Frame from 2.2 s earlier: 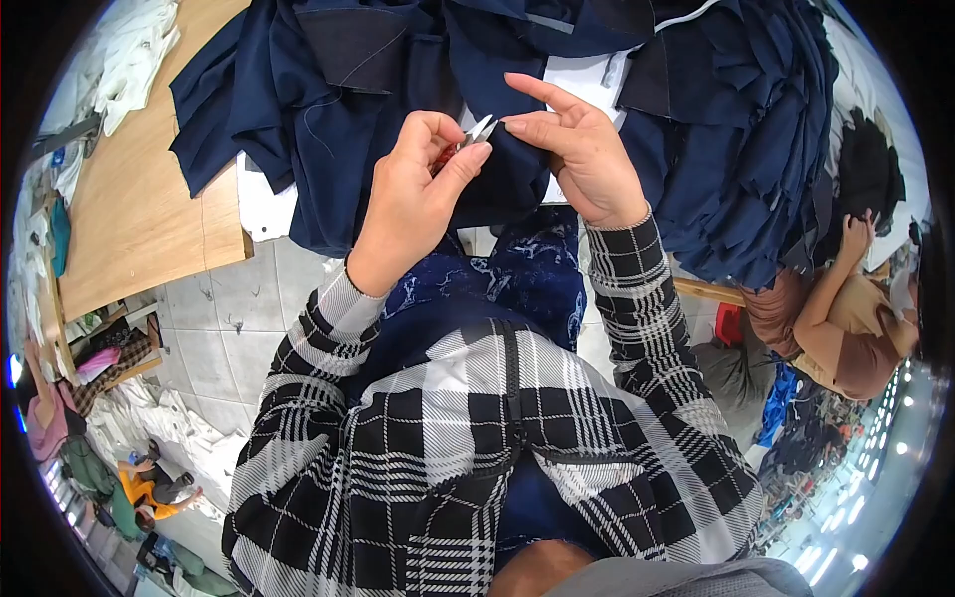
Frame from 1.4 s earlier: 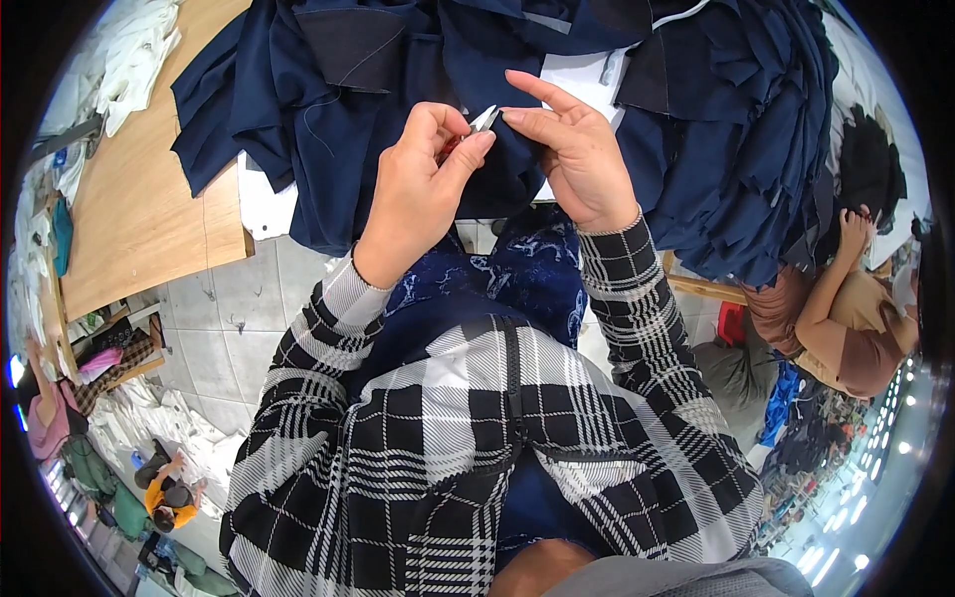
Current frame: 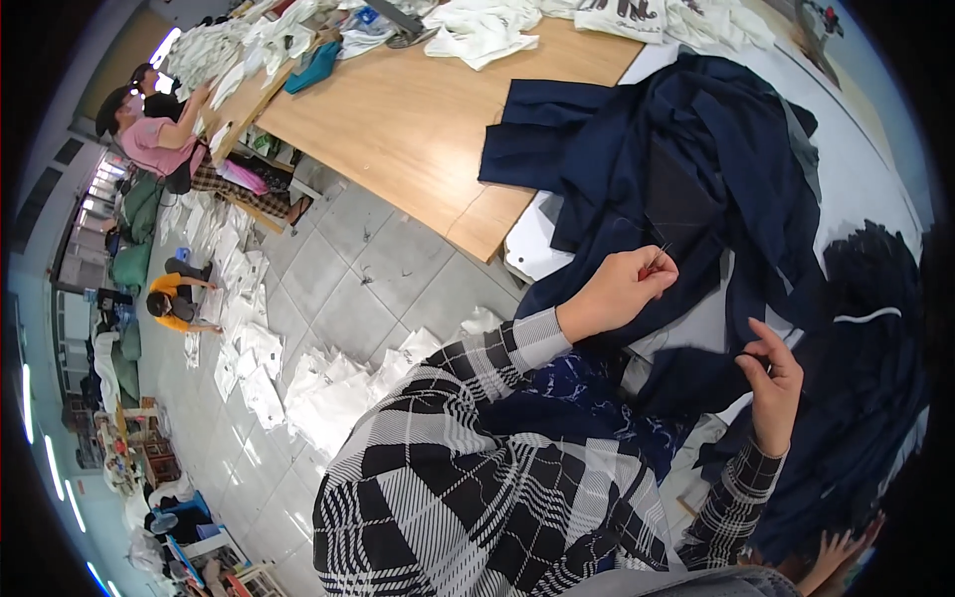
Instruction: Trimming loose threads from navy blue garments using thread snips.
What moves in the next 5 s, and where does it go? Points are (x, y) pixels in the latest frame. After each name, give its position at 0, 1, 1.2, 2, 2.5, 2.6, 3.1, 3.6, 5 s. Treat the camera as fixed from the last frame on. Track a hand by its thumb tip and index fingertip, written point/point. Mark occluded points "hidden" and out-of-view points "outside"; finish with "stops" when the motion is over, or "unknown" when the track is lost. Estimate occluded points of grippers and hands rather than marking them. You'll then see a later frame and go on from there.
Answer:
red-handled thread snips: (651, 267) (506, 290) hidden hidden hidden hidden (521, 117) (494, 169) hidden
navy blue garment: (679, 231) (716, 235) (741, 253) (838, 286) (817, 345) (818, 357) (719, 291) (681, 275) (745, 99)
left hand: (675, 283)/(673, 274) (526, 324)/(525, 316) (549, 264)/(556, 254) (838, 100)/(835, 88) (727, 250)/(729, 239) (717, 260)/(719, 249) (517, 139)/(533, 135) (517, 200)/(532, 174) unknown
right hand: (740, 361)/(750, 321) (821, 284)/(822, 284) (855, 322)/(856, 315) unknown

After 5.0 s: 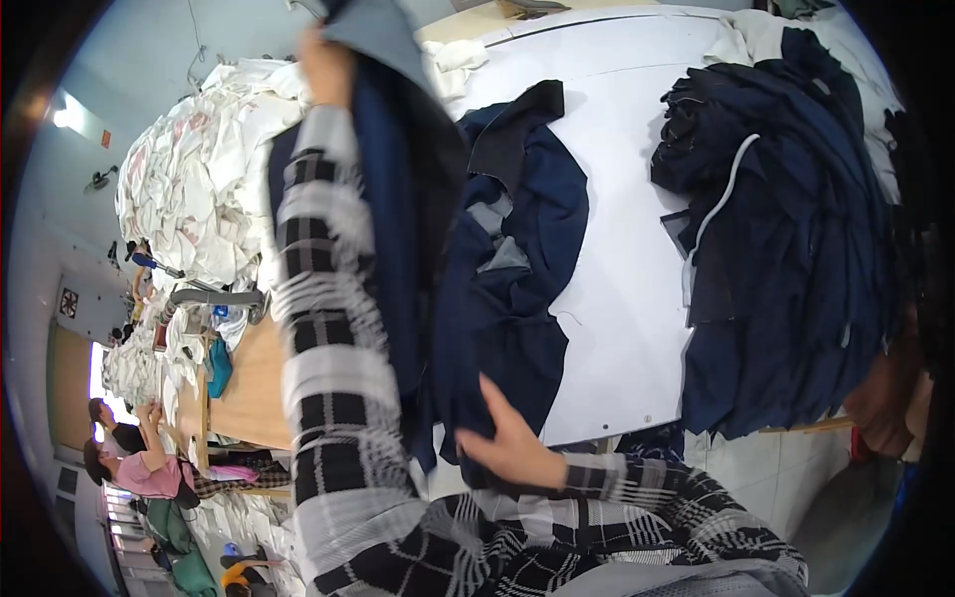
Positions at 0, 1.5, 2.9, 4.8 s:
red-handled thread snips: hidden hidden (505, 385) (366, 387)
navy blue garment: (400, 224) (463, 274) stops
navy blue garment: (776, 254) (776, 254) (746, 243) (571, 392)
left hand: (314, 51)/(299, 43) (445, 341)/(446, 334) (511, 372)/(529, 363) (349, 351)/(342, 340)
right hand: (461, 452)/(464, 391) (442, 466)/(429, 438) (777, 148)/(779, 147) (828, 97)/(824, 92)

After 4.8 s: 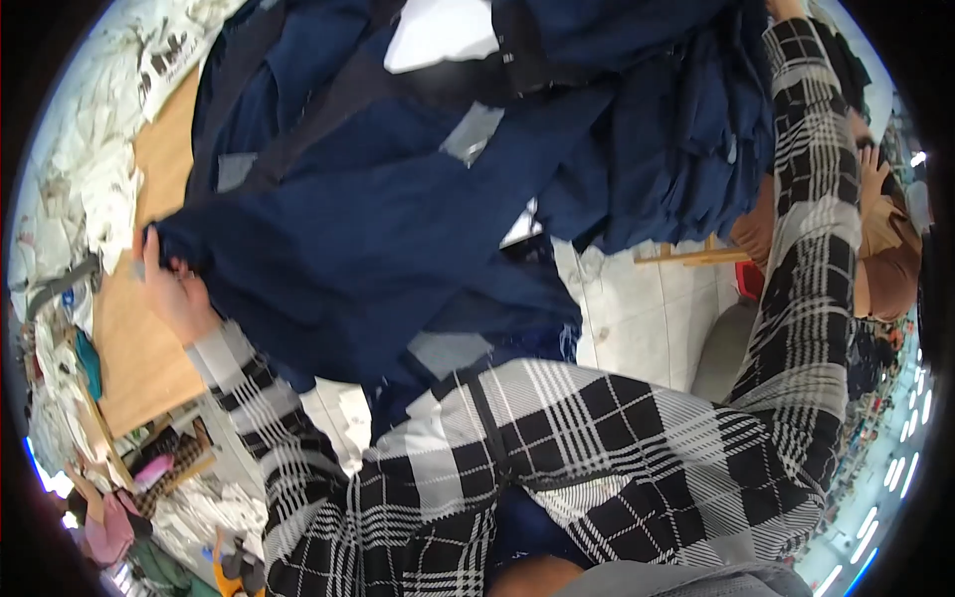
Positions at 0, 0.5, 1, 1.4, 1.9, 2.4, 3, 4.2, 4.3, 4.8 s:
red-handled thread snips: (178, 269) (214, 174) (307, 202) (392, 231) (489, 267) (463, 258) (459, 254) (465, 252) (466, 252) (474, 245)
navy blue garment: (403, 209) (390, 228) (395, 230) (418, 217) (384, 234) (365, 230) (351, 228) (353, 233) (354, 235) (364, 233)
left hand: (150, 231)/(146, 222) (251, 162)/(227, 126) (389, 190)/(381, 155) (410, 239)/(405, 212) (516, 294)/(516, 284) (506, 280)/(501, 276) (503, 270)/(506, 267) (508, 263)/(508, 264) (510, 263)/(508, 265) (516, 262)/(509, 261)
right hand: outside (676, 89)/(670, 81) (582, 270)/(578, 265) (587, 295)/(583, 296) (570, 314)/(565, 307) (572, 290)/(574, 258) (561, 266)/(553, 234) (549, 268)/(551, 212) stops

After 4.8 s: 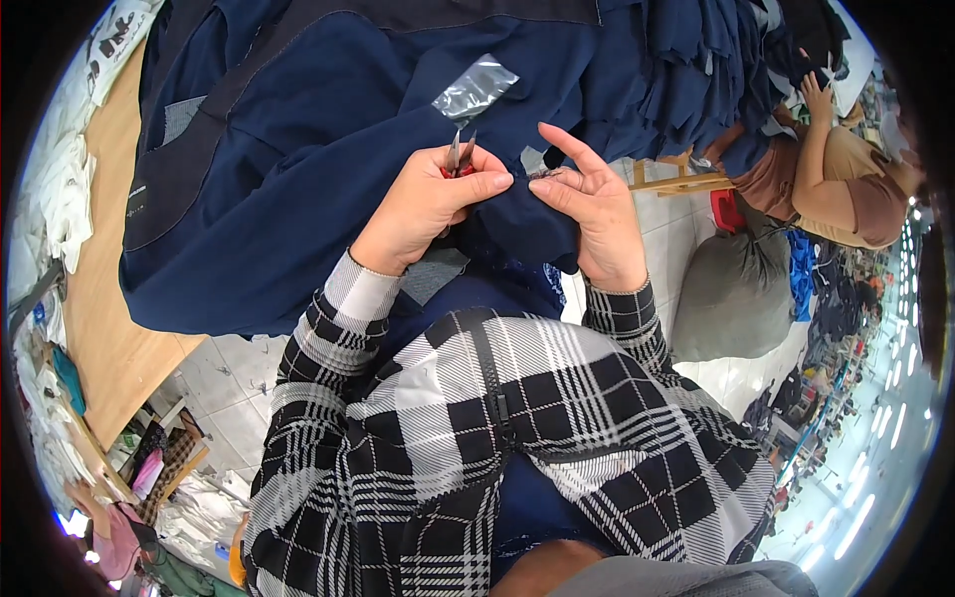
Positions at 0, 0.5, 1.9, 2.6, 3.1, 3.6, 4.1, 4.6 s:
red-handled thread snips: (458, 163) (448, 167) (491, 218) (490, 221) (492, 222) (494, 180) (494, 205) (473, 197)
left hand: (506, 178)/(498, 178) (474, 177)/(478, 152) (513, 182)/(521, 184) (514, 185)/(521, 188) (514, 185)/(523, 189) (514, 183)/(513, 192) (513, 185)/(497, 178) (495, 173)/(502, 161)
right hand: (539, 186)/(543, 131) (538, 165)/(540, 126) (543, 166)/(540, 129) (547, 170)/(545, 130) (545, 173)/(545, 130) (535, 174)/(551, 128) (537, 172)/(553, 127) (546, 166)/(563, 122)

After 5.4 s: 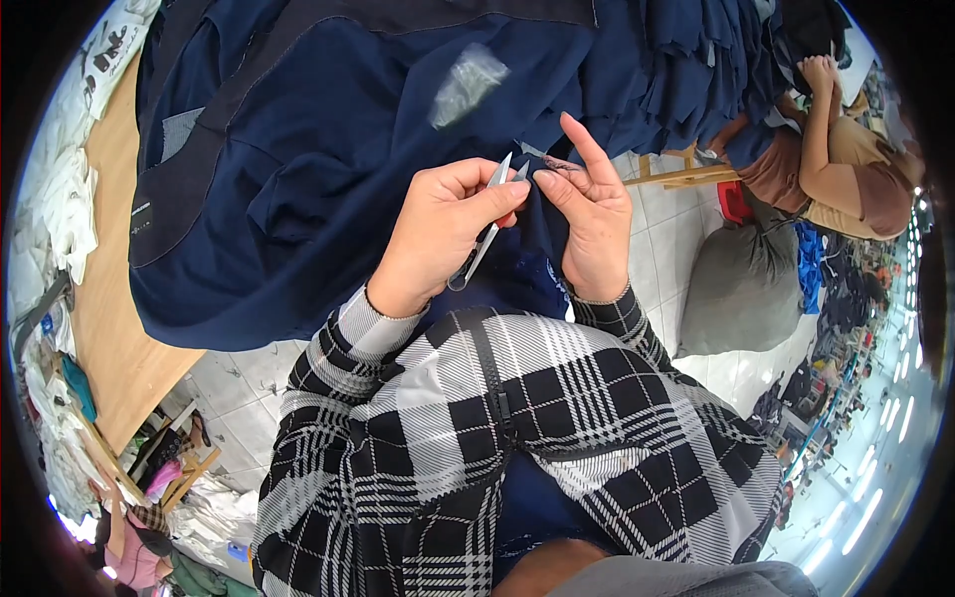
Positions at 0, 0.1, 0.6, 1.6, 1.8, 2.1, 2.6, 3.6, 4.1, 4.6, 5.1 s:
red-handled thread snips: (491, 218) (490, 218) (489, 219) (492, 217) (492, 216) (495, 213) (490, 213) (475, 131) (466, 126) (473, 173) (482, 179)
left hand: (522, 182)/(527, 191) (522, 182)/(527, 191) (520, 183)/(525, 191) (522, 180)/(527, 189) (522, 178)/(527, 187) (524, 180)/(526, 191) (519, 181)/(523, 186) (520, 143)/(514, 154) (517, 127)/(513, 135) (489, 192)/(472, 165) (494, 203)/(468, 173)

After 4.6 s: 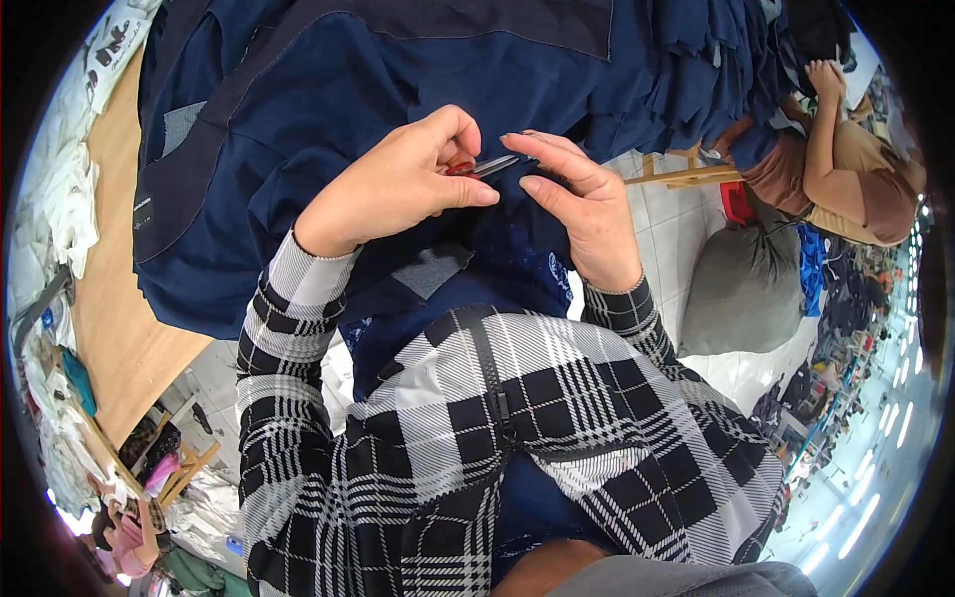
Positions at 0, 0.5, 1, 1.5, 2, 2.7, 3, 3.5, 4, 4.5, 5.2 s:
red-handled thread snips: (475, 169) (484, 175) (458, 163) (448, 158) (440, 161) (422, 144) (419, 142) (434, 164) (459, 206) (473, 210) (470, 210)
navy blue garment: (343, 149) (348, 149) (343, 157) (340, 155) (328, 157) (315, 160) (317, 156) (319, 156) (320, 156) stops
left hand: (491, 188)/(474, 160) (496, 200)/(470, 169) (514, 172)/(491, 145) (475, 172)/(488, 130) (469, 163)/(463, 147) (470, 160)/(464, 112) (466, 151)/(463, 115) (464, 130)/(473, 145) (469, 173)/(479, 178) (488, 167)/(493, 182) (489, 167)/(496, 179)
right hand: (527, 184)/(514, 143) (526, 193)/(511, 149) (497, 198)/(585, 110) (511, 169)/(500, 120) (500, 145)/(494, 139) (504, 136)/(487, 135) (503, 150)/(489, 139) (506, 152)/(488, 143) (512, 145)/(493, 139) (524, 138)/(507, 139) (525, 139)/(504, 141)

